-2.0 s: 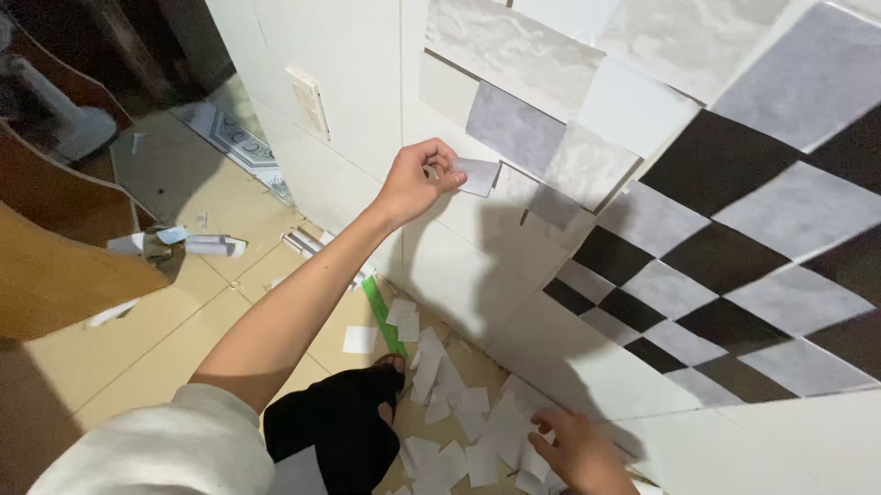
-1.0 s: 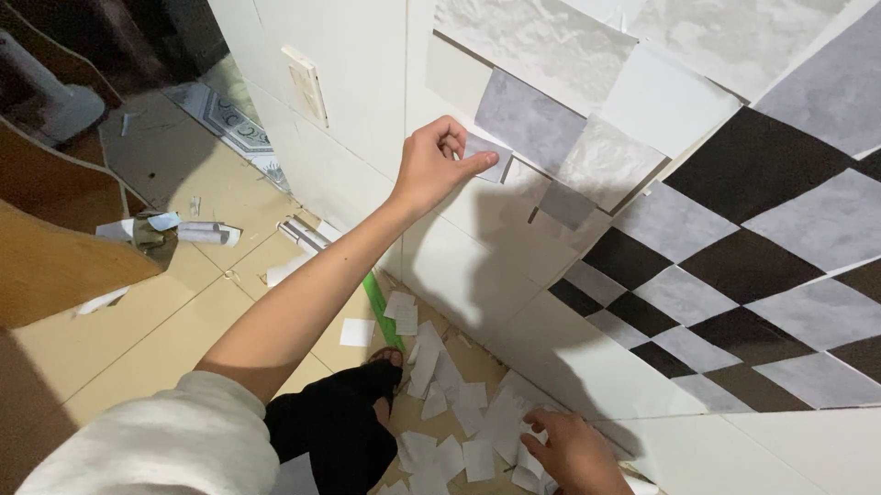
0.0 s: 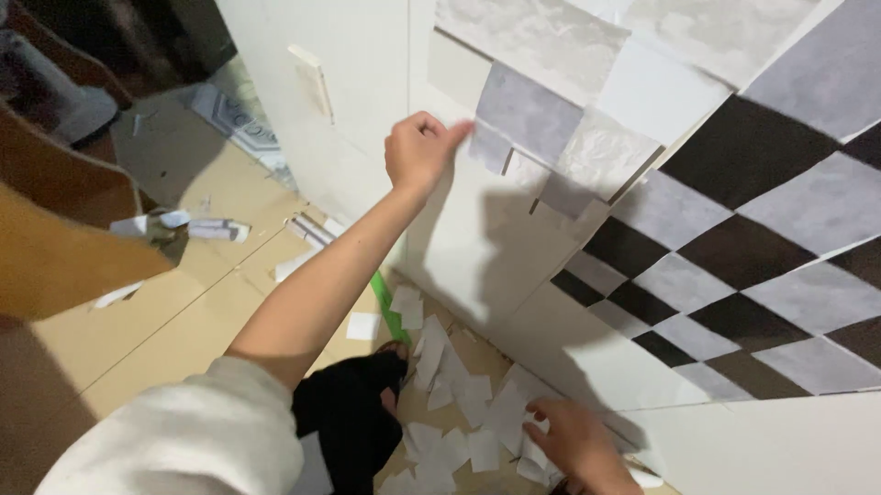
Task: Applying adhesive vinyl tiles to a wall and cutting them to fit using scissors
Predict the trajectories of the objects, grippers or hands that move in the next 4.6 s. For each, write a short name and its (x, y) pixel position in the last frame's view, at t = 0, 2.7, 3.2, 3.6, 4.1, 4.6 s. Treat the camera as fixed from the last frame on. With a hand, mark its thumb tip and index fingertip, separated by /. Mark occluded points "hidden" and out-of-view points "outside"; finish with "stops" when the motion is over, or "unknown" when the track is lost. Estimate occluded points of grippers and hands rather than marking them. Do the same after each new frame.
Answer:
left hand: (470, 124)/(444, 146) outside outside outside outside outside

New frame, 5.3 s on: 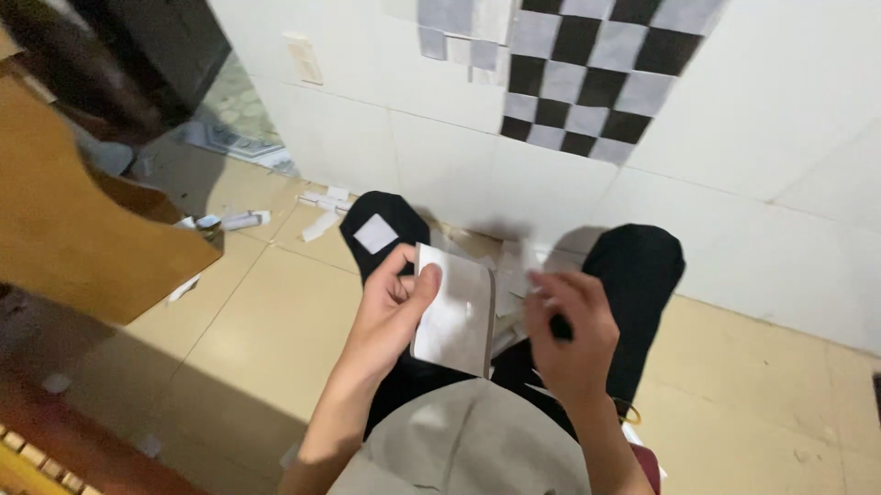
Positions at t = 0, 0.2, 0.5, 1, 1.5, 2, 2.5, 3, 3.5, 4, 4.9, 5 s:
white marbled vinyl strip with brown edges: (454, 311) (484, 318) (501, 321) (523, 344) (517, 363) (530, 362) (533, 361) (535, 363) (536, 369) (531, 375) (526, 364) (541, 367)
gray vinyl square: hidden (514, 297) (518, 306) (538, 331) (558, 355) (544, 357) (551, 368) (548, 363) (549, 365) (543, 372) (535, 332) (537, 328)
left hand: (434, 272)/(434, 275) (492, 309)/(476, 296) (502, 318)/(480, 311) (528, 353)/(513, 317) (517, 332)/(501, 331) (513, 342)/(495, 347) (520, 354)/(504, 359) (539, 359)/(546, 333) (542, 361)/(557, 341) (537, 354)/(557, 342) (545, 364)/(542, 307) (543, 361)/(541, 295)
right hand: (533, 293)/(533, 281) (531, 333)/(518, 317) (549, 341)/(555, 316) (567, 339)/(582, 344) (584, 385)/(578, 345) (570, 352)/(596, 342) (577, 349)/(604, 340) (575, 348)/(597, 329) (577, 346)/(586, 323) (567, 339)/(568, 323) (565, 349)/(560, 342) (569, 349)/(567, 337)

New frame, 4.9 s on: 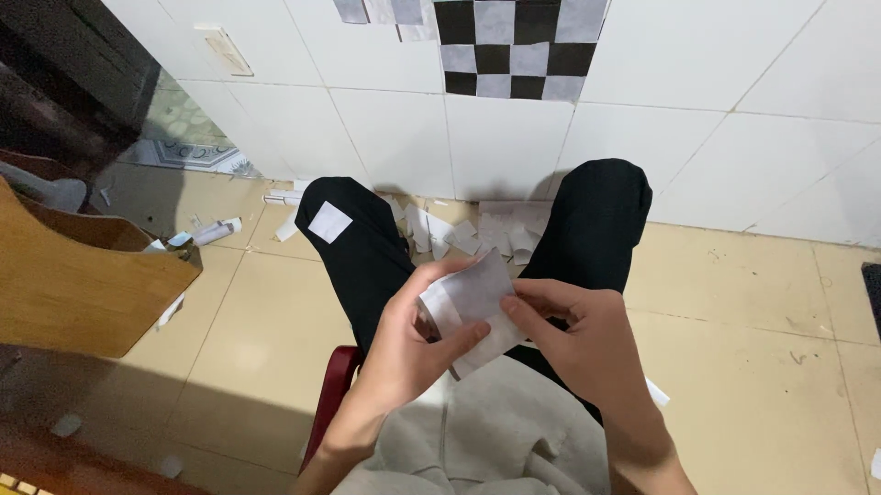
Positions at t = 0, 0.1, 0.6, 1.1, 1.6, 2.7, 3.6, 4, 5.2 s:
white marbled vinyl strip with brown edges: (471, 327) (485, 327) (486, 379) (481, 268) (510, 254) (407, 244) (352, 188) (387, 149) (422, 188)
gray vinyl square: (476, 293) (476, 289) (480, 354) (457, 299) (482, 289) (403, 266) (370, 225) (409, 186) (445, 217)
scissors with black and amber handles: (550, 353) (550, 353) (550, 353) (550, 353) (550, 353) (567, 349) (539, 309) (493, 312) (516, 324)
left hand: (486, 324)/(475, 266) (484, 321)/(469, 255) (486, 362)/(497, 286) (447, 295)/(443, 281) (466, 289)/(458, 262) (439, 282)/(415, 240) (383, 239)/(339, 180) (437, 209)/(392, 168) (481, 242)/(456, 273)
right hand: (510, 305)/(506, 298) (514, 304)/(511, 291) (492, 353)/(478, 350) (530, 289)/(548, 285) (519, 281)/(531, 270) (594, 379)/(590, 352) (507, 348)/(512, 306) (481, 369)/(475, 286) (508, 376)/(490, 320)

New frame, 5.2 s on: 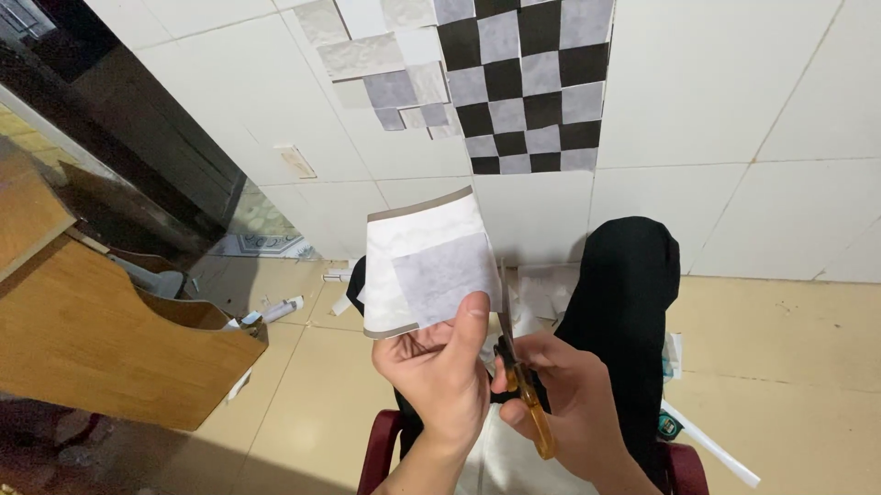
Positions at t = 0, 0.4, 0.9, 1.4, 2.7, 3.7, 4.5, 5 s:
white marbled vinyl strip with brown edges: (427, 258) (425, 259) (423, 257) (438, 263) (447, 278) (449, 284) (466, 294) (470, 302)
gray vinyl square: (446, 279) (442, 279) (440, 279) (457, 285) (466, 300) (470, 308) (482, 318) (488, 328)
scissors with black and amber handles: (516, 368) (514, 366) (511, 356) (522, 364) (527, 366) (526, 364) (533, 373) (539, 374)
left hand: (476, 297)/(459, 325) (469, 299)/(453, 327) (466, 297)/(446, 299) (482, 305)/(459, 340) (492, 318)/(458, 377) (493, 318)/(465, 360) (505, 326)/(473, 372) (510, 333)/(486, 372)
right hand: (506, 412)/(497, 368) (501, 412)/(500, 381) (495, 402)/(509, 389) (501, 408)/(518, 396) (502, 403)/(550, 401) (500, 396)/(539, 406) (508, 418)/(539, 411) (513, 405)/(554, 402)

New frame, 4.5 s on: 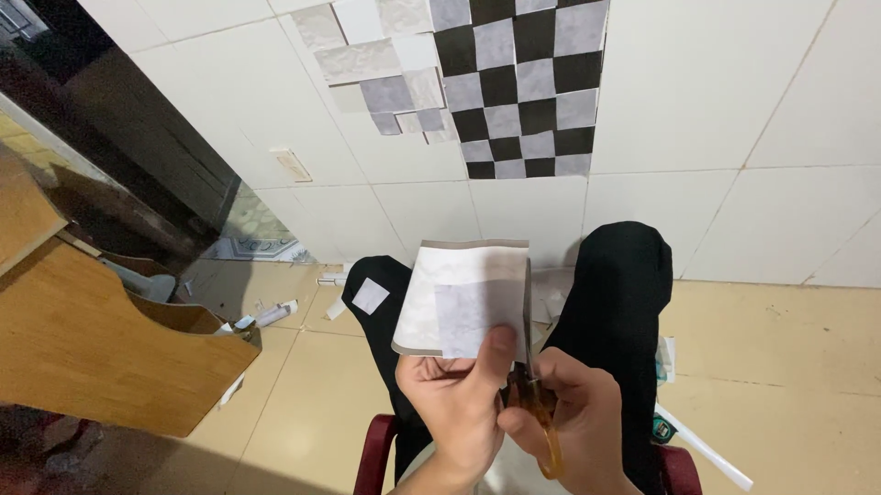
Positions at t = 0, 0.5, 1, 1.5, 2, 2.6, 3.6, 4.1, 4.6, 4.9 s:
white marbled vinyl strip with brown edges: (463, 296) (467, 303) (467, 304) (465, 309) (469, 318) (472, 322) (409, 276) (377, 277) (445, 302) (444, 300)
gray vinyl square: (479, 319) (485, 329) (485, 331) (486, 334) (491, 344) (495, 349) (424, 276) (401, 270) (471, 301) (469, 299)
scissors with black and amber handles: (529, 374) (535, 375) (536, 366) (537, 380) (541, 375) (547, 366) (492, 331) (459, 323) (506, 367) (506, 366)
left hand: (501, 327)/(469, 373) (506, 334)/(483, 373) (508, 335)/(472, 392) (507, 341)/(482, 384) (512, 351)/(485, 382) (512, 356)/(483, 383) (486, 341)/(435, 285) (451, 331)/(412, 311) (499, 370)/(477, 387) (497, 374)/(464, 379)
right hand: (504, 419)/(534, 412) (509, 406)/(550, 403) (504, 403)/(545, 407) (519, 430)/(543, 415) (515, 409)/(556, 399) (521, 404)/(574, 403) (498, 376)/(552, 301) (509, 356)/(519, 326) (517, 343)/(533, 347) (526, 344)/(524, 344)

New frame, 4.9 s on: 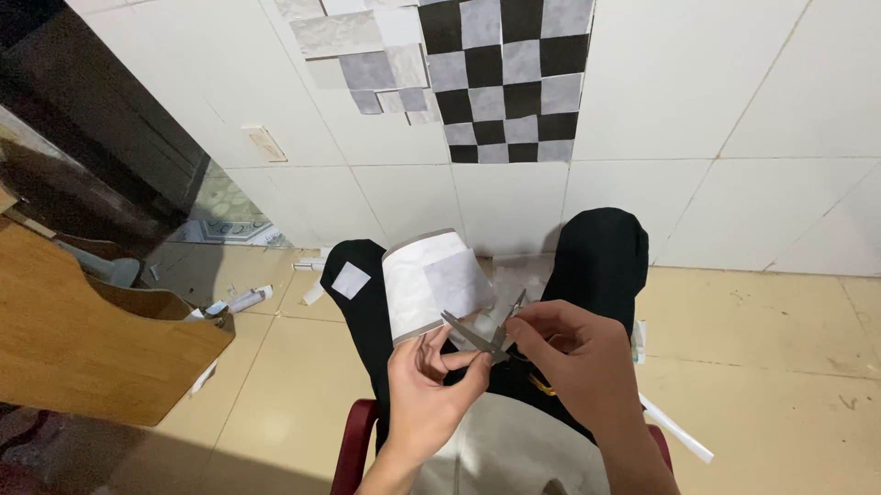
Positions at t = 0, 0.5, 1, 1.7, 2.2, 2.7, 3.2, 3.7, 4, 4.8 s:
white marbled vinyl strip with brown edges: (432, 283) (429, 287) (425, 281) (407, 280) stops
gray vinyl square: (457, 282) (456, 286) (446, 283) (423, 278) stops
scissors with black and amber handles: (494, 349) (494, 351) (492, 351) (478, 340) (475, 341) stops
thin vinyl offcut sliver: (515, 308) (524, 309) (513, 316) (531, 310) hidden hidden hidden (756, 261) (773, 251) (790, 276)
left hand: (485, 357)/(452, 363) (489, 359)/(478, 345) (486, 360)/(447, 310) (467, 345)/(418, 289) (466, 344)/(426, 308) (468, 342)/(431, 329) (467, 340)/(428, 332) (462, 342)/(433, 297) (465, 343)/(435, 296) (468, 340)/(429, 338)
right hand: (514, 327)/(512, 328) (511, 324)/(521, 337) (519, 322)/(510, 327) (545, 307)/(537, 307) (586, 288)/(585, 273) (652, 283)/(644, 290) (708, 262)/(717, 251) (767, 256)/(759, 248) (784, 259)/(792, 254) (817, 266)/(829, 268)

